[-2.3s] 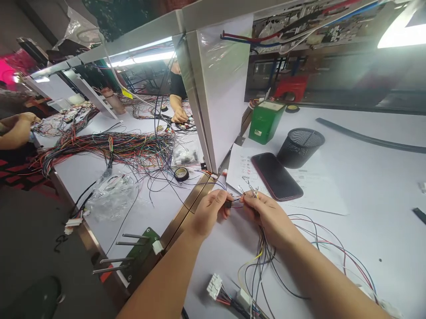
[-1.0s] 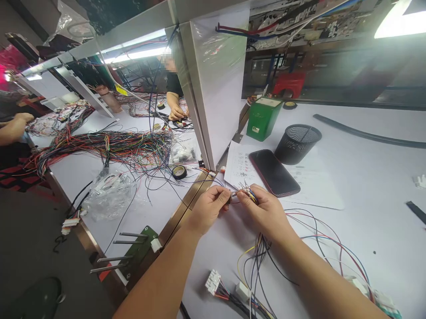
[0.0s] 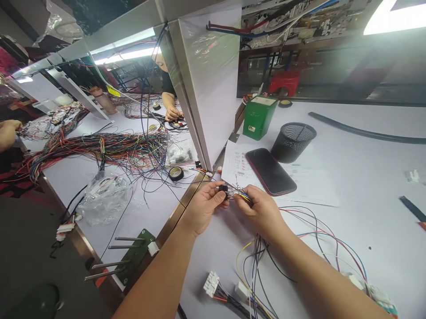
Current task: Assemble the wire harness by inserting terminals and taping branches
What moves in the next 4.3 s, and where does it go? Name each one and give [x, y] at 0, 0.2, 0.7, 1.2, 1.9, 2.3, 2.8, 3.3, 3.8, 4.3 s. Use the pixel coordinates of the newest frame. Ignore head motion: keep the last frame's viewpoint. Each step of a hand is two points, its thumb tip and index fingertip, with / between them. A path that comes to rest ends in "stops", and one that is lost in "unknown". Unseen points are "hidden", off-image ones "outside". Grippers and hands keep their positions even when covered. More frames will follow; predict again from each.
small black connector housing: [224, 191] [226, 192] [223, 192] [220, 191] [223, 196] [229, 206] [225, 198] [226, 195] [226, 194] [228, 197]
left hand: [226, 194]/[225, 185] [227, 196]/[226, 187] [226, 192]/[223, 186] [223, 189]/[221, 187] [221, 188]/[228, 193] [232, 205]/[238, 198] [225, 192]/[227, 193] [224, 190]/[225, 183] [223, 190]/[226, 185] [226, 194]/[229, 187]
right hand: [236, 197]/[239, 204] [235, 199]/[235, 204] [233, 199]/[232, 204] [239, 194]/[236, 197] [231, 207]/[229, 214] [237, 211]/[241, 225] [236, 204]/[234, 206] [241, 198]/[244, 204] [244, 199]/[249, 205] [239, 201]/[246, 207]

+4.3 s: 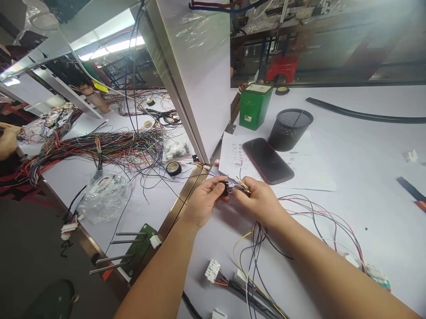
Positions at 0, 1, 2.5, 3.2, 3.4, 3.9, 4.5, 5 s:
right hand: [236, 191]/[243, 196] [232, 189]/[230, 192] [236, 181]/[238, 189] [236, 183]/[238, 190] [234, 185]/[237, 190] [233, 188]/[231, 188] [232, 186]/[236, 190] [237, 182]/[240, 188]

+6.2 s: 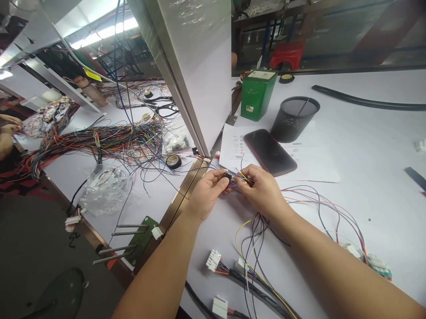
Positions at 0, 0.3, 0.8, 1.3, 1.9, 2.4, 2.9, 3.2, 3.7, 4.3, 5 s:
small black connector housing: [227, 179] [226, 180] [224, 186] [222, 189] [223, 187] [222, 182] [224, 182] [224, 183] [226, 185] [227, 186] [223, 184]
left hand: [228, 180]/[229, 175] [227, 179]/[226, 174] [223, 174]/[229, 185] [222, 176]/[221, 189] [222, 175]/[221, 188] [223, 173]/[221, 172] [224, 174]/[224, 175] [226, 175]/[224, 175] [227, 177]/[225, 176] [227, 179]/[234, 183] [221, 173]/[227, 184]
right hand: [237, 179]/[240, 182] [236, 178]/[237, 182] [238, 185]/[235, 188] [235, 186]/[235, 187] [233, 179]/[236, 182] [238, 179]/[241, 182] [240, 182]/[241, 183] [239, 181]/[238, 182] [236, 182]/[236, 183] [236, 181]/[237, 182] [232, 182]/[231, 180]

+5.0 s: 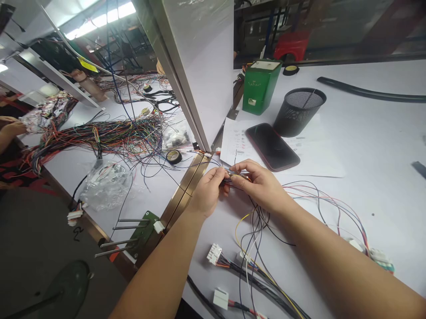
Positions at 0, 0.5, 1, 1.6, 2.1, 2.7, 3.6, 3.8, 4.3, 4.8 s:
small black connector housing: [224, 179] [222, 179] [221, 180] [225, 179] [224, 176] [224, 177] [229, 171] stops
left hand: [223, 167]/[228, 178] [220, 164]/[223, 175] [217, 163]/[221, 176] [225, 168]/[225, 177] [223, 167]/[224, 162] [224, 168]/[225, 165] [229, 173]/[227, 165] [229, 173]/[227, 167] [226, 171]/[222, 167] [226, 172]/[223, 166]
right hand: [234, 177]/[232, 175] [237, 171]/[236, 170] [235, 179]/[236, 187] [233, 182]/[232, 183] [239, 179]/[244, 187] [237, 179]/[242, 186] [236, 175]/[238, 177] [237, 175]/[238, 177] [234, 176]/[235, 170] [238, 171]/[234, 167]

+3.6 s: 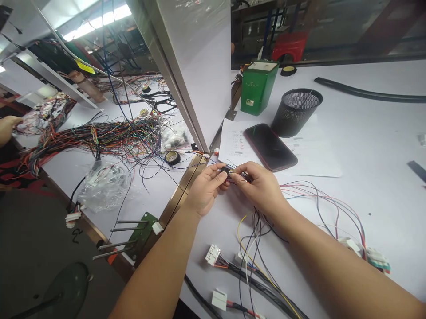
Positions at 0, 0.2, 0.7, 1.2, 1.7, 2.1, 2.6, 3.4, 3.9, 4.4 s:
left hand: [227, 174]/[225, 166] [227, 174]/[225, 167] [224, 172]/[220, 168] [224, 173]/[220, 167] [223, 172]/[221, 168] [219, 170]/[219, 166] [219, 170]/[218, 165] [220, 171]/[214, 166] [227, 175]/[219, 168] [239, 189]/[241, 184]
right hand: [234, 176]/[236, 178] [234, 176]/[236, 178] [232, 177]/[233, 171] [235, 172]/[232, 168] [234, 177]/[231, 177] [232, 181]/[231, 181] [233, 180]/[231, 180] [235, 181]/[235, 182] [233, 182]/[233, 183] [238, 182]/[236, 174]

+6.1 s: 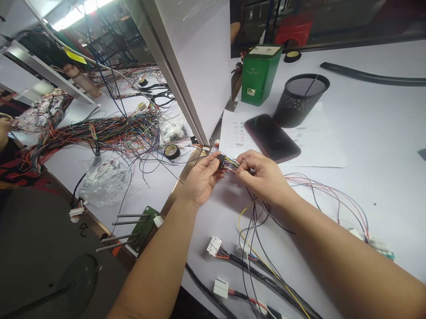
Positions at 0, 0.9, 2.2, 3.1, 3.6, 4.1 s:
right hand: [241, 173]/[242, 179] [242, 173]/[245, 179] [236, 174]/[234, 178] [239, 163]/[236, 159] [240, 174]/[241, 177] [239, 173]/[240, 176]

